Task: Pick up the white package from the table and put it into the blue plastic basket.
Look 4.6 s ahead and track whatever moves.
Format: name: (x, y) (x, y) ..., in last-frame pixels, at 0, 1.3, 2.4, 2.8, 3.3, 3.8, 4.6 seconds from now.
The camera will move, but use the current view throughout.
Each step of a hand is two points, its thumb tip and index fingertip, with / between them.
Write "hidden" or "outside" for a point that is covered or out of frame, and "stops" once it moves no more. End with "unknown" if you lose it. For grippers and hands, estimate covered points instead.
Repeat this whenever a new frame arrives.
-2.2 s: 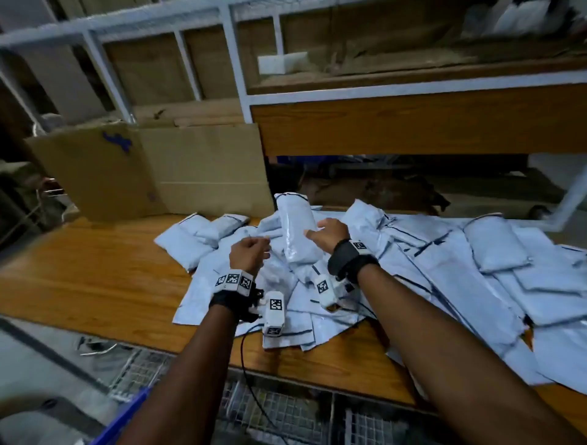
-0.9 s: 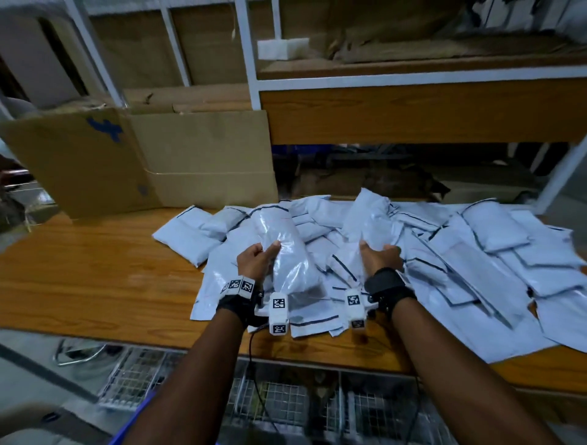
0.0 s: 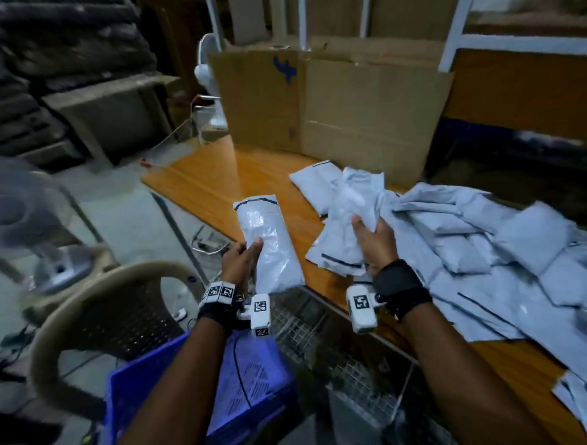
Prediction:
glossy white package with black stripe: (269, 243) (161, 408) (161, 418) (159, 416) (159, 410) (159, 404) (159, 404)
crinkled white package: (349, 220) (209, 391) (208, 407) (201, 410) (193, 402) stops
left hand: (264, 237)/(262, 248) (151, 401)/(149, 420) (168, 428)/(163, 404) (163, 421)/(160, 408) (180, 328)/(181, 337) (281, 232)/(281, 239) (405, 240)/(386, 259)
right hand: (353, 214)/(353, 215) (207, 376)/(211, 374) (201, 406)/(195, 385) (189, 405)/(188, 384) (218, 310)/(222, 316) (330, 231)/(332, 235) (423, 257)/(426, 258)

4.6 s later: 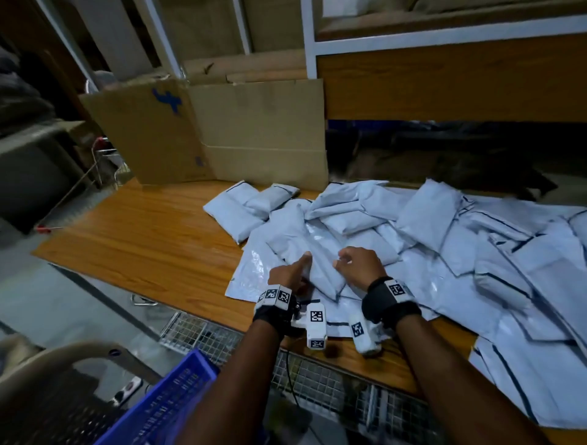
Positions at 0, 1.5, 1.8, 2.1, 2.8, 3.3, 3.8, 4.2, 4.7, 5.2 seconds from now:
plain white package: (295, 250) (127, 362) outside outside outside outside outside (172, 444) stops
long white package: (324, 261) (211, 302) (183, 411) (208, 426) (217, 424) (221, 421) (214, 426) (220, 428) stops
flat glossy white package: (252, 271) (252, 271) (252, 271) (252, 271) (252, 271) (252, 271) (252, 271) (252, 271) (252, 271) (262, 260)
left hand: (312, 252)/(304, 275) (120, 359)/(124, 371) outside outside outside outside/(173, 433) outside/(167, 435) (142, 395)/(140, 405) (199, 295)/(198, 302) (260, 271)/(239, 280)
right hand: (336, 262)/(342, 262) (202, 308)/(217, 313) (165, 404)/(184, 401) (197, 423)/(202, 417) (205, 422)/(216, 406) (203, 430)/(220, 400) (197, 419)/(211, 404) (164, 378)/(171, 383) (244, 278)/(251, 281) (294, 291)/(302, 287)

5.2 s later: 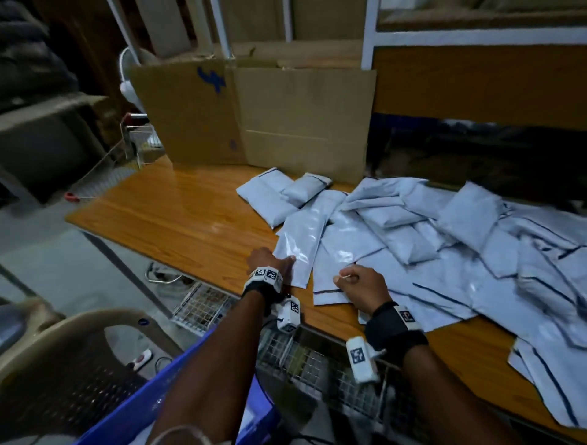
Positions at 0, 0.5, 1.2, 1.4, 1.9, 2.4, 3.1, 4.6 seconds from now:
flat glossy white package: (298, 246) (255, 269) (249, 284) (238, 295) (148, 388) outside outside outside
flat white package with black stripe: (330, 275) (328, 270) (298, 293) (291, 300) (197, 338) (194, 417) outside (128, 437)
left hand: (298, 256)/(274, 263) (251, 277)/(228, 295) (245, 287)/(234, 303) (232, 304)/(230, 315) (139, 405)/(137, 421) outside outside (134, 372)/(136, 381)
right hand: (334, 277)/(340, 275) (315, 282)/(322, 273) (296, 302)/(321, 273) (289, 309)/(309, 286) (208, 335)/(213, 335) (201, 411)/(212, 397) (181, 438)/(193, 432) (181, 335)/(186, 339)

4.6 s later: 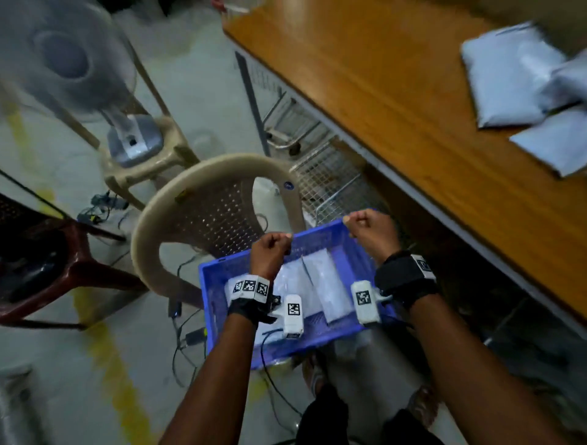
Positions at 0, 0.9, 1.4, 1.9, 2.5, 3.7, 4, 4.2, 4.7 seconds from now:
padded white package: (500, 81) (500, 78) (451, 100) (456, 98) (413, 119) (286, 266) (291, 285) (296, 284) (296, 286)
small plump white package: (569, 81) (569, 81) (569, 81) (584, 78) (485, 128) (332, 251) (332, 279) (334, 277) (326, 278)
left hand: (289, 237)/(291, 246) (452, 89)/(438, 101) (458, 89)/(417, 114) (448, 106)/(424, 116) (403, 127)/(380, 138) (281, 270)/(281, 280) (284, 284)/(276, 304) (287, 285)/(285, 292) (292, 289)/(286, 300)
right hand: (343, 220)/(349, 227) (500, 99)/(510, 83) (461, 127)/(457, 111) (561, 102)/(586, 64) (502, 172)/(486, 143) (336, 246)/(351, 242) (345, 273)/(353, 269) (344, 273)/(350, 270) (332, 276)/(340, 271)

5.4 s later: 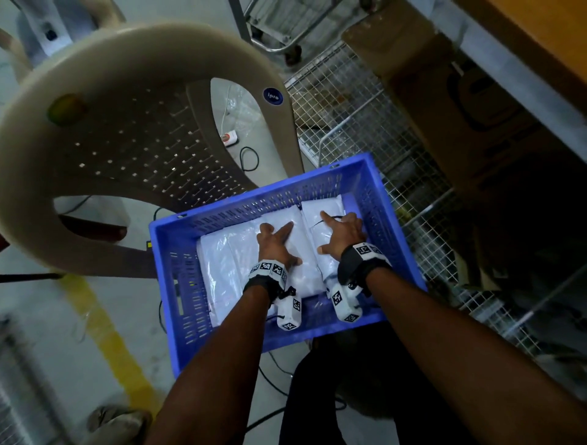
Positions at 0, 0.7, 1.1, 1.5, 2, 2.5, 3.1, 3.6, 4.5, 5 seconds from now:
padded white package: (292, 251) (293, 236) stops
long creased white package: outside outside outside outside outside outside (447, 10) (435, 4) (310, 157) (231, 276)
shiny white package with black stripe: outside outside outside outside outside outside outside outside (502, 89) (301, 252)
left hand: (301, 260)/(289, 225) (325, 181)/(318, 172) outside outside outside outside outside outside (315, 141)/(302, 161) (203, 280)/(200, 294)
right hand: (318, 248)/(324, 212) (389, 185)/(396, 170) outside outside outside outside outside outside (523, 89)/(573, 94) (306, 246)/(322, 239)

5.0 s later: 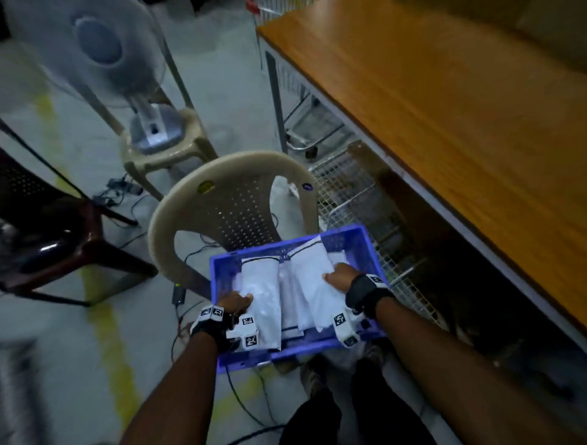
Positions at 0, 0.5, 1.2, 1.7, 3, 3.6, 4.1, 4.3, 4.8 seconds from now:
long creased white package: (261, 301) (252, 299) (249, 298) (248, 299) hidden hidden hidden hidden hidden
shiny white package with black stripe: (317, 282) (282, 292) (275, 292) (275, 294) hidden hidden hidden hidden hidden
left hand: (251, 294)/(245, 305) (248, 307)/(248, 307) (255, 311)/(255, 289) (255, 319)/(259, 286) (553, 195)/(541, 193) outside outside outside (509, 208)/(500, 208)
right hand: (321, 277)/(331, 275) (290, 293)/(303, 289) (278, 301)/(291, 291) (284, 303)/(279, 278) outside outside outside outside outside/(569, 237)

